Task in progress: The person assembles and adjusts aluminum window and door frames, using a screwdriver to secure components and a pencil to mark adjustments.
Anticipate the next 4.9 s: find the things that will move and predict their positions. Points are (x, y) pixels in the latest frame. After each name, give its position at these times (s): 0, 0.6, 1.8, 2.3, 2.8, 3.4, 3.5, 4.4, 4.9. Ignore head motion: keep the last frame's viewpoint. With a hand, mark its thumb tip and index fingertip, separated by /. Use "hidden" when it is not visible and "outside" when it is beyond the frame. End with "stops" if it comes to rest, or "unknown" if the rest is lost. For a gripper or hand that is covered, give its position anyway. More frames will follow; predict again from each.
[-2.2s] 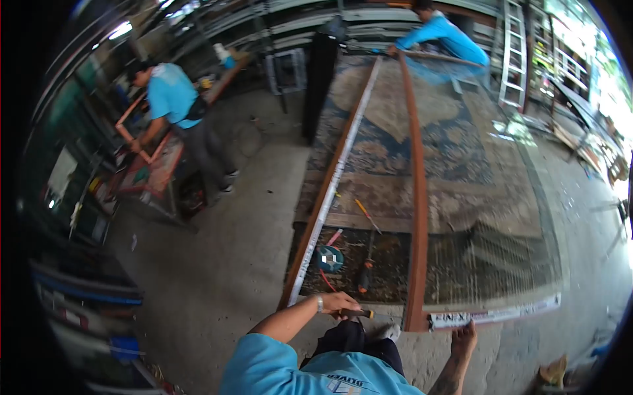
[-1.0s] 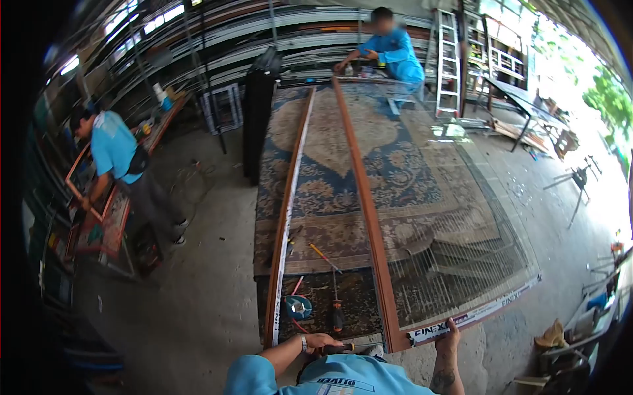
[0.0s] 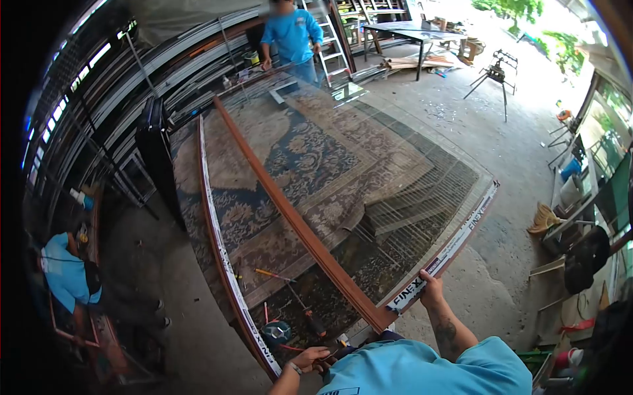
large glass panel with brown frame: (356, 178) (344, 180) (336, 174) (342, 170) (341, 177) (339, 189) (341, 195) outside outside
yellow and black screwdriver: (341, 343) (339, 346) (341, 350) (339, 346) (330, 350) (318, 354) (307, 362) outside hidden

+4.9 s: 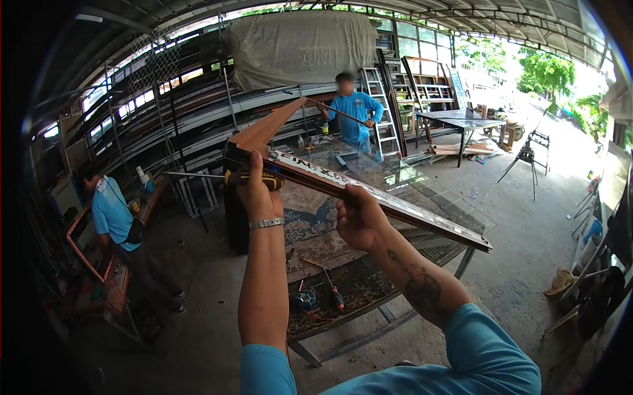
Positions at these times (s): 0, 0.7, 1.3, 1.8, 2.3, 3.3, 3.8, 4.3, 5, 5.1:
large glass panel with brown frame: (356, 163) (461, 179) (490, 180) (484, 190) (474, 206) (350, 212) stops
yellow and black screwdriver: (233, 178) (484, 173) (524, 208) (517, 219) (514, 249) (475, 304) (341, 265) (335, 254) stops
long brown aluminum profile with white tape: (276, 244) (276, 244) (276, 244) (276, 244) (276, 244) (276, 244) (276, 244) (276, 244) (292, 286) (293, 284)
left hand: (254, 155)/(255, 152) (520, 176)/(513, 173) (538, 204)/(535, 209) (525, 214)/(524, 218) (521, 240)/(517, 246) (496, 310)/(487, 314) (380, 368)/(378, 371) (284, 393)/(295, 390) (290, 378)/(287, 373) (292, 380)/(290, 373)
right hand: (350, 186)/(346, 195) (519, 203)/(516, 208) (528, 228)/(528, 229) (511, 229)/(510, 231) (509, 235)/(506, 234) (494, 305)/(483, 310) (344, 258)/(338, 248) (316, 265)/(314, 261) (272, 304)/(278, 310) (275, 305)/(280, 309)

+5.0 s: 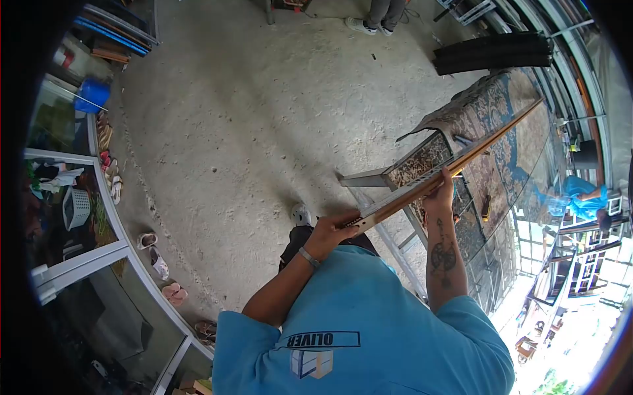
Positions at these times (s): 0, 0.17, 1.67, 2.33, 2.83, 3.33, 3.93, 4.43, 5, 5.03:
long brown aluminum profile with white tape: (455, 166) (456, 166) (488, 138) (605, 188) (601, 89) (550, 91) (458, 106) (460, 142) (475, 113) (471, 110)
yellow pencil: hidden hidden (562, 162) hidden hidden hidden (485, 128) (486, 150) (493, 119) (491, 116)
left hand: (355, 227)/(357, 214) (351, 228)/(358, 216) (210, 234)/(222, 232) (333, 120)/(332, 127) (274, 137)/(275, 141) unknown
right hand: (446, 165)/(439, 173) (445, 168)/(440, 174) (557, 146)/(550, 136) unknown

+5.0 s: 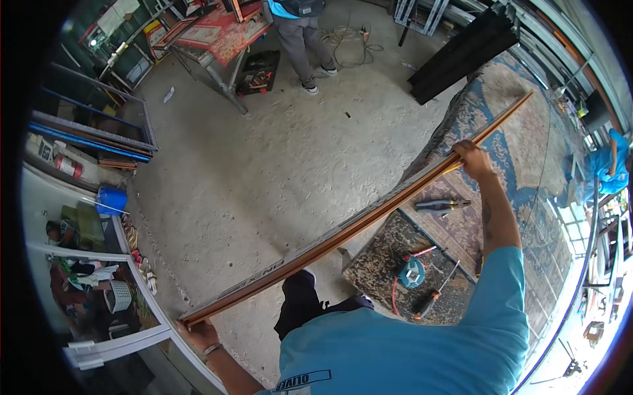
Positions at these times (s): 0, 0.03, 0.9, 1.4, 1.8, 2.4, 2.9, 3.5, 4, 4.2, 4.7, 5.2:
long brown aluminum profile with white tape: (405, 193) (400, 189) (322, 78) (318, 58) (316, 42) (312, 20) (402, 67) (391, 118) (436, 167) (444, 175) (454, 204) (468, 227)
yellow pencil: (453, 168) (449, 166) (371, 163) (364, 163) (359, 162) (353, 162) (457, 172) (476, 231) (429, 221) (452, 238) (455, 242) (452, 249)
teal tape measure: (411, 274) (411, 274) (411, 274) (411, 274) (411, 274) (411, 274) (411, 274) (411, 274) (430, 222) (438, 243) (446, 252) (460, 269)
small black plastic piece: hidden hidden (408, 136) hidden hidden hidden (442, 191) (512, 204) stops
left hand: (177, 321)/(183, 310) (176, 312)/(182, 301) (207, 81)/(210, 85) unknown
right hand: (465, 159)/(455, 148) (463, 156)/(453, 145) (374, 167)/(379, 165) unknown

